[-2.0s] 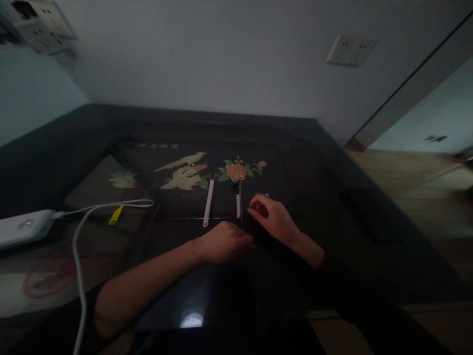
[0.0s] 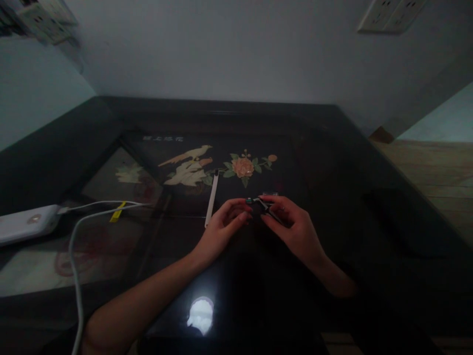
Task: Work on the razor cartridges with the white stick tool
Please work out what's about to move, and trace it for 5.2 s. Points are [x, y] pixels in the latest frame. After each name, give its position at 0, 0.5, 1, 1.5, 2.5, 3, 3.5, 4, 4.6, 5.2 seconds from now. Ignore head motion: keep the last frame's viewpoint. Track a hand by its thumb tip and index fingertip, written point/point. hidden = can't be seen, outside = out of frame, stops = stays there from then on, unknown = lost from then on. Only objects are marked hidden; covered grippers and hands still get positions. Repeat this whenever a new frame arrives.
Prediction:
black and silver razor handle: [271, 211] [266, 218] [269, 219] [269, 221] [272, 214] [277, 209] [257, 211] [239, 195] [239, 190] [246, 200]
green-striped razor cartridge: [250, 206] [243, 207] [244, 210] [244, 210] [242, 208] [243, 209] [247, 217] [249, 221] stops
left hand: [248, 214]/[247, 202] [248, 214]/[245, 204] [248, 217]/[247, 204] [250, 220]/[247, 206] [250, 220]/[244, 203] [250, 220]/[243, 198] [254, 229]/[247, 204] [256, 235]/[252, 210] [254, 232]/[252, 208] [259, 232]/[256, 213]
right hand: [262, 215]/[258, 200] [261, 222]/[251, 207] [260, 223]/[251, 209] [262, 222]/[252, 210] [267, 217]/[259, 203] [275, 200]/[272, 194] [252, 202]/[250, 189] [236, 198]/[238, 191] [240, 194]/[241, 191] [271, 222]/[266, 216]

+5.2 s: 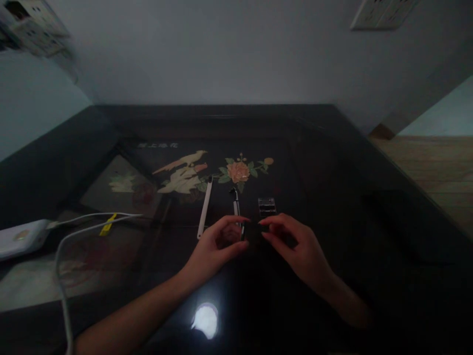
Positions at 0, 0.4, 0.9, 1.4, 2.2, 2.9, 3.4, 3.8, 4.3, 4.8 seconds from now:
green-striped razor cartridge: [243, 232] [250, 246] [251, 252] [254, 246] [251, 237] [248, 242] [254, 239] [264, 225] [272, 223] [281, 213]
white stick tool: [205, 207] [205, 207] [205, 207] [205, 207] [205, 207] [205, 207] [205, 207] [206, 207] [207, 190] [252, 222]
left hand: [251, 245]/[249, 223] [256, 258]/[257, 243] [259, 264]/[251, 247] [256, 250]/[253, 240] [254, 250]/[253, 232] [256, 256]/[251, 228] [242, 227]/[241, 219] [209, 203]/[202, 202] [205, 201]/[203, 199] [252, 239]/[249, 244]
right hand: [264, 233]/[258, 226] [256, 249]/[250, 239] [256, 253]/[247, 248] [263, 246]/[251, 244] [256, 247]/[245, 243] [247, 258]/[241, 233] [249, 253]/[247, 228] [266, 233]/[254, 217] [278, 229]/[260, 215] [286, 221]/[271, 206]

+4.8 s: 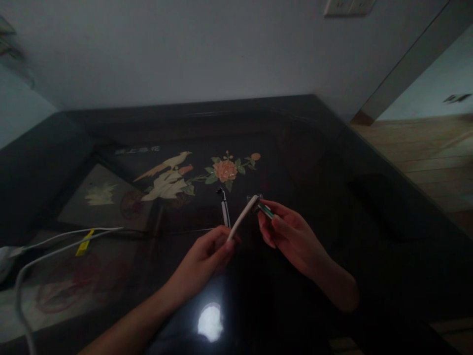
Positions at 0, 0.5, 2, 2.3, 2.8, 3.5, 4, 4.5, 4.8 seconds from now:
white stick tool: [239, 222] [242, 222] [250, 233] [248, 231] [242, 225] [252, 233] [246, 227] [246, 227] [253, 235]
left hand: [239, 239]/[239, 245] [241, 237]/[239, 250] [243, 251]/[248, 257] [242, 249]/[248, 255] [238, 243]/[241, 248] [244, 254]/[249, 259] [240, 246]/[246, 249] [240, 246]/[243, 251] [244, 256]/[251, 259]

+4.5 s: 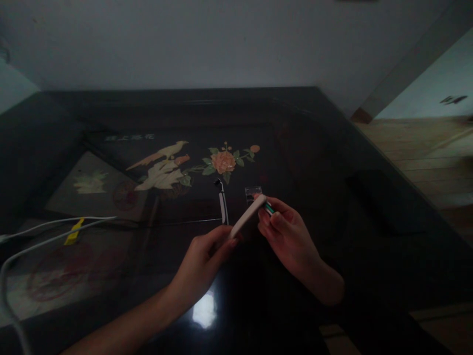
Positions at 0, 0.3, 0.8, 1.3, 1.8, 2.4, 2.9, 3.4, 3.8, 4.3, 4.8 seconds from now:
white stick tool: [245, 219] [252, 227] [243, 218] [250, 223] [249, 222] [245, 220] [253, 227] [243, 216] [246, 220] [253, 230] [243, 215]
left hand: [237, 238]/[241, 243] [242, 248]/[249, 251] [238, 236]/[240, 243] [241, 242]/[248, 247] [239, 240]/[245, 243] [237, 239]/[242, 244] [242, 245]/[245, 251] [236, 235]/[240, 241] [239, 239]/[243, 244] [244, 249]/[248, 256] [236, 235]/[241, 240]

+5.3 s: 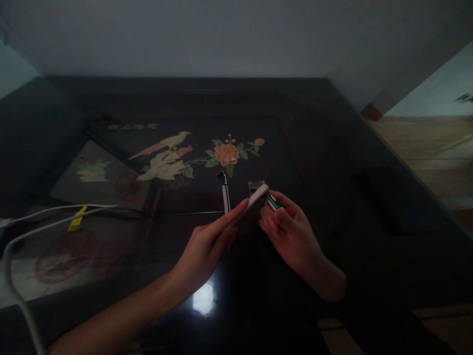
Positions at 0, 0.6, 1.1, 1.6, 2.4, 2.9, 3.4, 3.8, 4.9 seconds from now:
white stick tool: [246, 208] [255, 215] [245, 209] [258, 219] [246, 207] [258, 220] [248, 211] stops
left hand: [233, 229]/[241, 203] [240, 240]/[252, 209] [238, 232]/[244, 201] [243, 249]/[257, 214] [233, 230]/[246, 200] [241, 244]/[256, 213] [235, 233]/[248, 204] stops

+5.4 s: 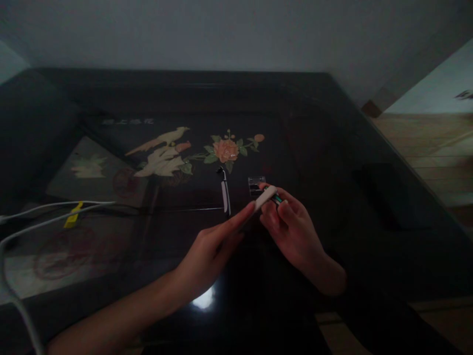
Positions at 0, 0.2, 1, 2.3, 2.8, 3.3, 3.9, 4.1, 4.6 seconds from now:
white stick tool: [252, 210] [259, 217] [246, 204] [246, 204] [259, 217] [246, 204] [254, 212] [258, 217] [247, 204]
left hand: [240, 236]/[253, 205] [244, 244]/[259, 210] [235, 228]/[246, 197] [235, 228]/[245, 198] [245, 243]/[259, 210] [237, 228]/[246, 198] [240, 239]/[254, 206] [244, 244]/[259, 209] [237, 229]/[246, 197]

